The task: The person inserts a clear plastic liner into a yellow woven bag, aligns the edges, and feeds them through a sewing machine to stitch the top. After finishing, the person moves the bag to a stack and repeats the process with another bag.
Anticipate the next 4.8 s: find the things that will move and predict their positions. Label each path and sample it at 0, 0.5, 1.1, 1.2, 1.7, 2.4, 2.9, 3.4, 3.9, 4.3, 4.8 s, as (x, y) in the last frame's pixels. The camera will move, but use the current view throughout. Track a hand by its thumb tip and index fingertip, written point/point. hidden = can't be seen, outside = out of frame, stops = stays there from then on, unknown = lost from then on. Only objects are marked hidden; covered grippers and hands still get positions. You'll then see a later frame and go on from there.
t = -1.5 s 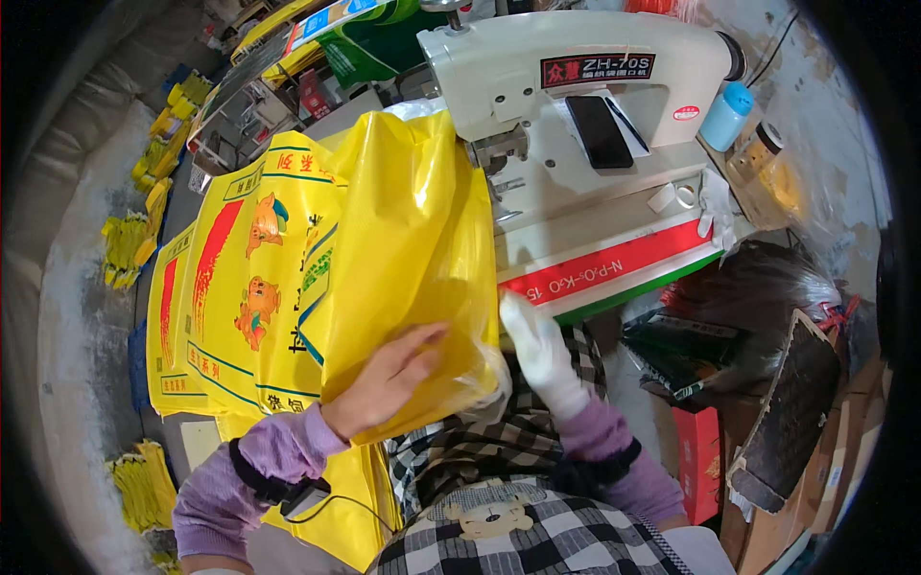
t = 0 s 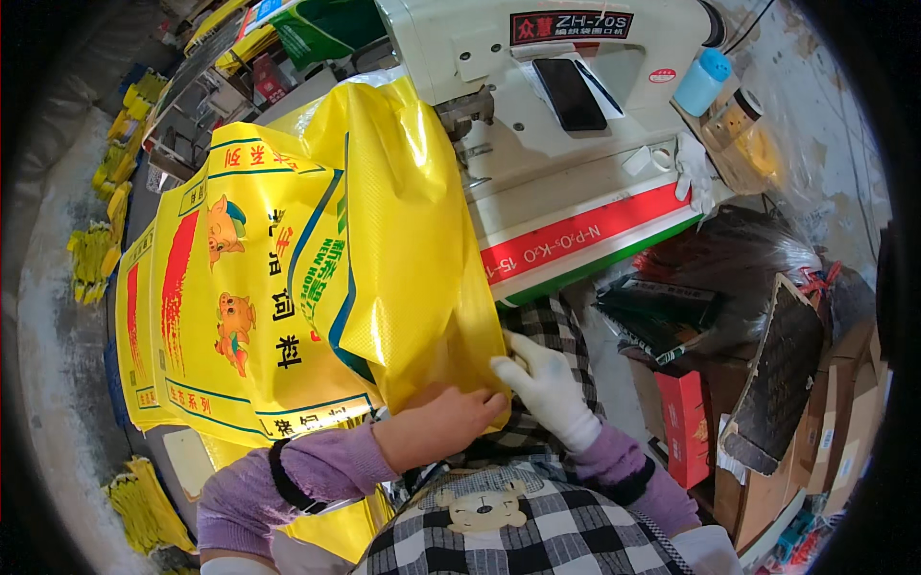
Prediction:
yellow woven bag with clear liner: (343, 273) (334, 209) (272, 157) (317, 189) (334, 209) (249, 256) (275, 276) (287, 278) (315, 291) (323, 236) (258, 262)
left hand: (476, 421)/(489, 410) (457, 263)/(426, 236) (318, 324)/(351, 298) (178, 200)/(169, 141) (129, 151)/(128, 146) (427, 323)/(401, 213) (411, 214)/(409, 179) (440, 229)/(449, 216) (418, 406)/(410, 344) (208, 389)/(195, 362) (206, 421)/(219, 402)
right hand: (498, 367)/(495, 340) (516, 327)/(512, 269) (426, 335)/(410, 286) (448, 362)/(439, 307) (510, 390)/(495, 354) (446, 430)/(442, 417) (456, 433)/(459, 416) (458, 443)/(474, 425) (501, 395)/(503, 386) (451, 349)/(451, 323) (372, 429)/(354, 424)

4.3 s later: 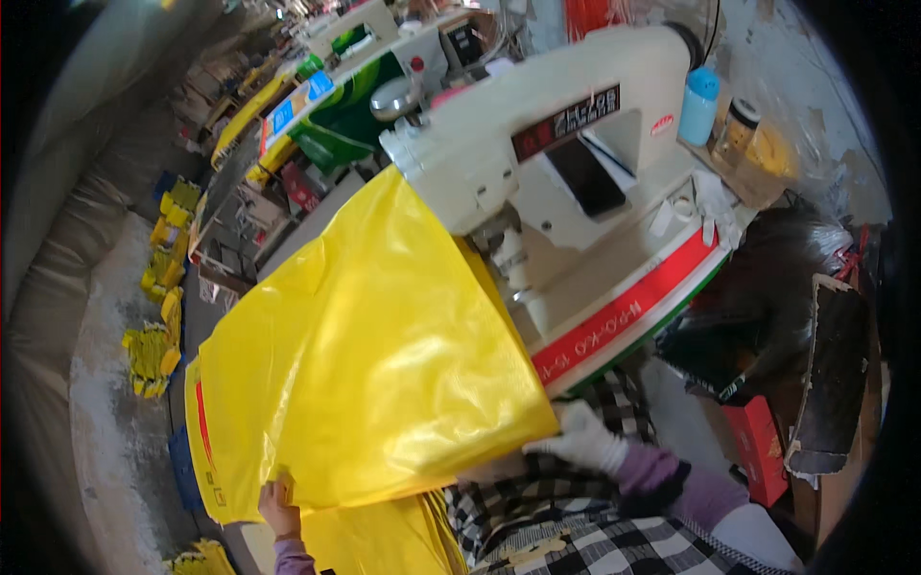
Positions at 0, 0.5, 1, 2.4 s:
yellow woven bag with clear liner: (386, 356) (331, 389) (338, 449) (338, 566)
left hand: (290, 492)/(276, 470) (290, 519)/(301, 502) outside/(417, 573) outside
right hand: (517, 444)/(515, 421) (453, 520)/(436, 518) (383, 435)/(380, 432) (394, 522)/(363, 522)

